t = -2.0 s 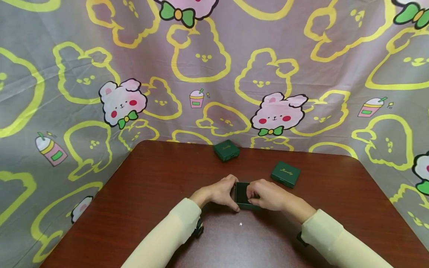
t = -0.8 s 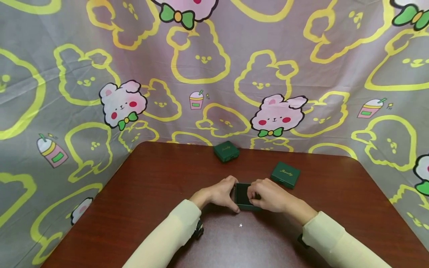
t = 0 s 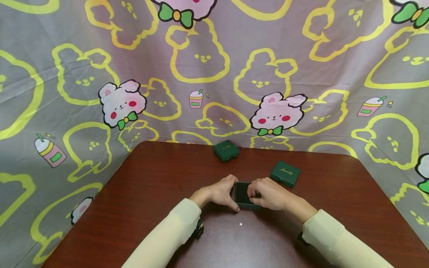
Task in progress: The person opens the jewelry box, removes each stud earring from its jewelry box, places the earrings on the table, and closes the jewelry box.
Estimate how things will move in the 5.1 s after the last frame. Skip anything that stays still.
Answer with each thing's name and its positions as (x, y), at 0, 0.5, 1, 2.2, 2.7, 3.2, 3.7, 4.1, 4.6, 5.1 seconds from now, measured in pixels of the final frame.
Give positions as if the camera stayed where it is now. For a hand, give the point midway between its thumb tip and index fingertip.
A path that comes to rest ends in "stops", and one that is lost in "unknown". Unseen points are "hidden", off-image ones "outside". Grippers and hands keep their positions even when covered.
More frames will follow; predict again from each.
small silver stud earring: hidden hidden hidden (253, 196) (255, 194) (258, 194) (260, 195) (263, 195) (264, 197) (260, 201)
right hand: (251, 201) (251, 201) (252, 200) (253, 198) (256, 196) (258, 195) (261, 196) (263, 196) (265, 199) (262, 203)

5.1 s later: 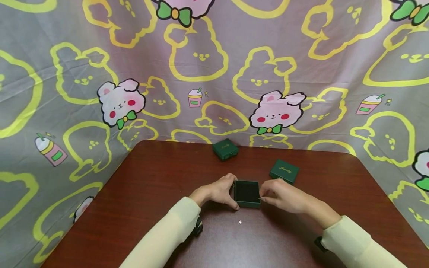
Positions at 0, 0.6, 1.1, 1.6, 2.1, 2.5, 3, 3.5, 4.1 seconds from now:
small silver stud earring: (259, 199) (252, 211) (248, 221) stops
right hand: (261, 201) (254, 213) (250, 225) (249, 226) (252, 218) (255, 213) (260, 207) (265, 198) (269, 184)

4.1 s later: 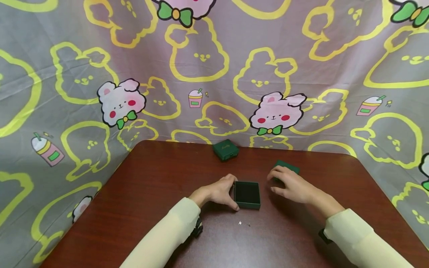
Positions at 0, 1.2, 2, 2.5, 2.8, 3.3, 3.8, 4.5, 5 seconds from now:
green jewelry box lid with gold lettering: (287, 168) (283, 171) (283, 171) (282, 172) (281, 172) (277, 174) (273, 175) (260, 180) (253, 185)
right hand: (270, 185) (282, 171) (283, 173) (282, 173) (281, 173) (279, 175) (273, 176) (260, 182) (253, 187)

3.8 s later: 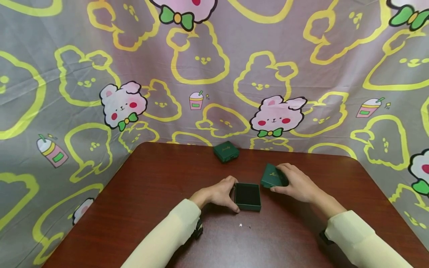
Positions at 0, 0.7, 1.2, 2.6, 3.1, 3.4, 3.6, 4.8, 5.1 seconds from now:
green jewelry box lid with gold lettering: (273, 176) (261, 182) (254, 186) (247, 193) stops
right hand: (274, 178) (260, 184) (253, 189) (244, 196) (246, 197) (252, 196) stops

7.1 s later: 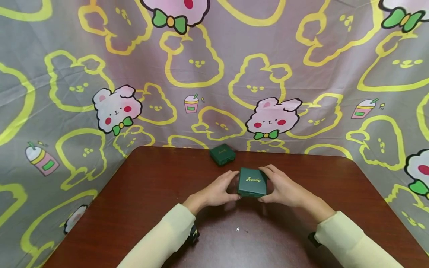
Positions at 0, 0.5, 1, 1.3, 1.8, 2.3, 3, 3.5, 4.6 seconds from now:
green jewelry box base with black lining: (252, 195) (261, 181) (276, 171) (284, 171) (292, 173) stops
green jewelry box lid with gold lettering: (253, 182) (262, 169) (279, 161) (287, 164) (294, 166) stops
green jewelry box with gold lettering: (223, 154) (223, 154) (223, 154) (223, 154) (223, 154) (224, 154) (224, 154) (225, 155) (232, 165)
left hand: (241, 185) (233, 179) (223, 164) (219, 158) (219, 156) (221, 153) (219, 153) (220, 154) (228, 165)
right hand: (258, 184) (269, 173) (284, 166) (292, 169) (300, 173) (305, 172) (286, 170) (276, 174) (261, 176)

